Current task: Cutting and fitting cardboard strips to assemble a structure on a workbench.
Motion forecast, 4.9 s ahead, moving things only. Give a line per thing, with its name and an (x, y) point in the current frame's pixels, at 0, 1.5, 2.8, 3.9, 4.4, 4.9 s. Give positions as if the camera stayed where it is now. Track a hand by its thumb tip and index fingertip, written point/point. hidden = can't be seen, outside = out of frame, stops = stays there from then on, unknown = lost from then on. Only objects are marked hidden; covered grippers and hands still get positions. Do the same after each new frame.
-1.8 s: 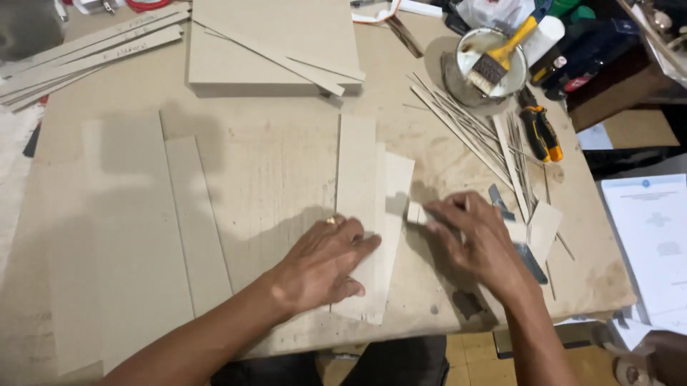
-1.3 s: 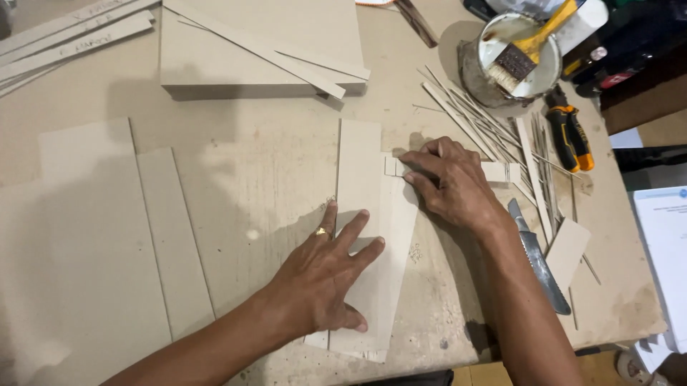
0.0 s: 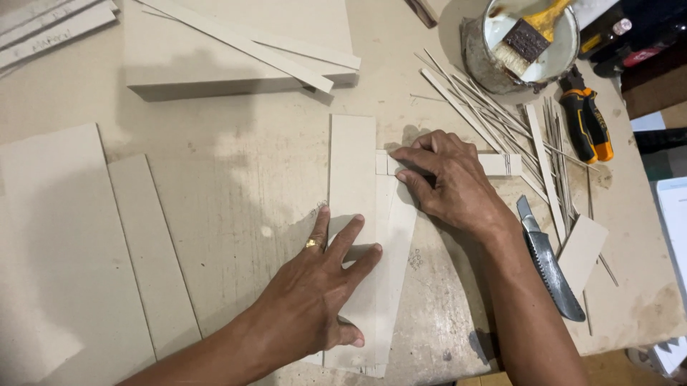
small cardboard gauge strip with pen marks: (462, 164) (461, 166) (460, 167) (460, 166) (460, 167) (488, 173)

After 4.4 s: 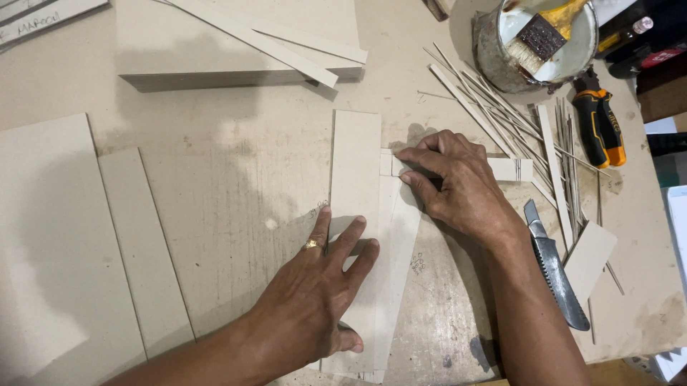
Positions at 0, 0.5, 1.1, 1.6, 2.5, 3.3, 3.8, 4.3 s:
small cardboard gauge strip with pen marks: (468, 168) (496, 193) outside outside outside outside outside outside
long wide cardboard strip: (354, 227) (354, 228) (354, 242) (358, 240) (356, 246) (354, 245) stops
left hand: (362, 352)/(373, 244) (363, 343)/(375, 247) (351, 352)/(373, 251) (370, 350)/(373, 252) (371, 366)/(374, 256) (370, 361)/(375, 251) stops
right hand: (404, 178)/(398, 155) (409, 174)/(400, 150) (410, 371)/(400, 342) (402, 368)/(393, 340) stops

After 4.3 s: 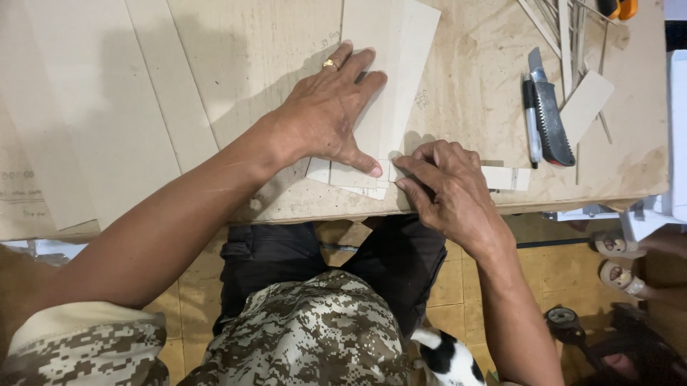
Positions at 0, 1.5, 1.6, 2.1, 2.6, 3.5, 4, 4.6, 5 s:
small cardboard gauge strip with pen marks: (488, 177) (487, 78) stops
black utility knife: (550, 113) (495, 136) (516, 119) (407, 31) (397, 24) (387, 158) (386, 243) (443, 135) (396, 26)
left hand: (374, 180)/(383, 83) (365, 145)/(375, 54) (365, 145)/(374, 50) (363, 159)/(372, 47) (365, 159)/(375, 46) (363, 168)/(377, 49) (363, 170)/(376, 50) (362, 167)/(376, 49) (355, 155)/(371, 47)
right hand: (399, 185)/(395, 161) (470, 139)/(494, 125) (493, 128)/(533, 97) (402, 53)/(419, 17) (394, 42)/(406, 8) (384, 175)/(393, 138) (378, 283)/(394, 233) (435, 168)/(458, 130) (395, 52)/(408, 17)

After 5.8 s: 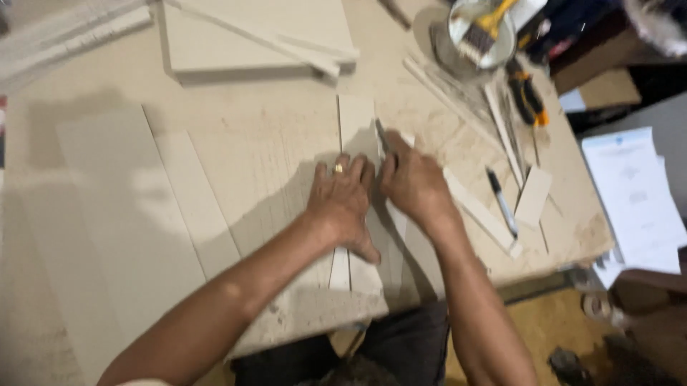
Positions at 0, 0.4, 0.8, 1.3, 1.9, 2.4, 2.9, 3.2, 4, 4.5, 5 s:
black utility knife: (386, 148) (398, 242) (406, 329) (428, 230) (388, 155) (393, 162) (405, 291) (409, 339) (389, 156) (387, 149) (401, 278)
right hand: (387, 158)/(387, 136) (401, 266)/(397, 233) (407, 366)/(412, 311) (425, 255)/(433, 217) (392, 171)/(391, 142) (394, 173)/(387, 149) (410, 313)/(405, 279) (412, 380)/(415, 325) (393, 175)/(393, 144) (392, 158)/(387, 136) (404, 296)/(396, 264)

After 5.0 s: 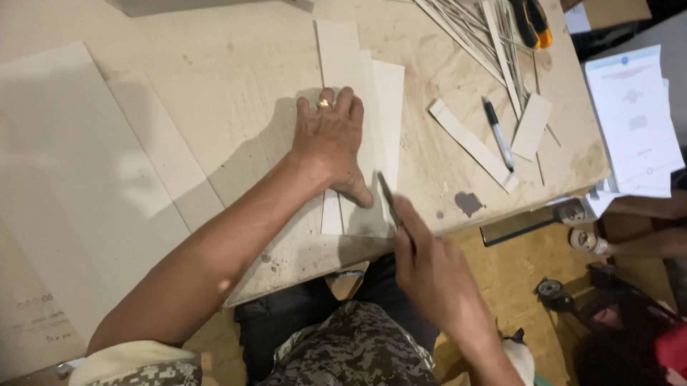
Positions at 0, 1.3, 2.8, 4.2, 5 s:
black utility knife: (396, 214) (482, 223) (514, 242) (429, 151) (567, 145)
long wide cardboard strip: (348, 124) (361, 140) stops
long narrow cardboard strip: hidden (405, 143) (301, 295) hidden hidden
left hand: (369, 210)/(356, 104) (399, 212)/(391, 170) (390, 279)/(384, 269) (411, 311)/(410, 303) (334, 225)/(329, 192)
right hand: (399, 232)/(390, 202) (442, 256)/(469, 218) (470, 257)/(490, 241) (437, 175)/(447, 149) (426, 199)/(420, 182)

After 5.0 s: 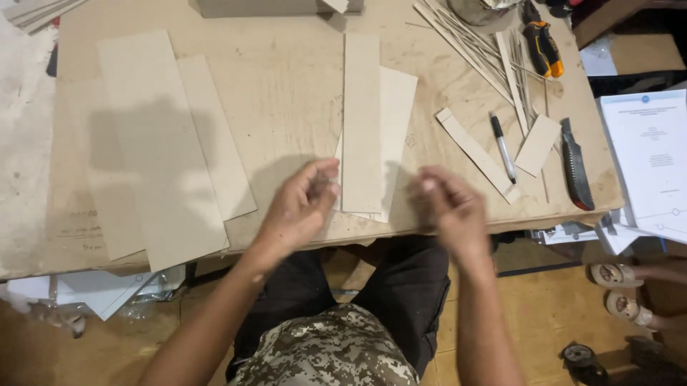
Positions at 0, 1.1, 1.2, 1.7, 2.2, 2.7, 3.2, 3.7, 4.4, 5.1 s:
small cardboard gauge strip with pen marks: (478, 154) (478, 154) (478, 154) (460, 132) (436, 144) (429, 192) (430, 188) (432, 188) stops
long wide cardboard strip: (362, 121) (306, 117) (311, 125) (313, 99) (351, 119) (354, 124) stops
left hand: (332, 191)/(333, 164) (315, 208)/(316, 206) (322, 210)/(318, 209) (318, 194)/(314, 181) (328, 195)/(327, 158) (336, 201)/(342, 167) (338, 205)/(342, 166) (349, 204)/(346, 183) (358, 218)/(367, 203) (363, 217)/(368, 201)
right hand: (421, 185)/(418, 171) (392, 204)/(391, 193) (390, 205)/(389, 192) (462, 148)/(473, 134) (442, 157)/(441, 133) (395, 203)/(389, 189) stops

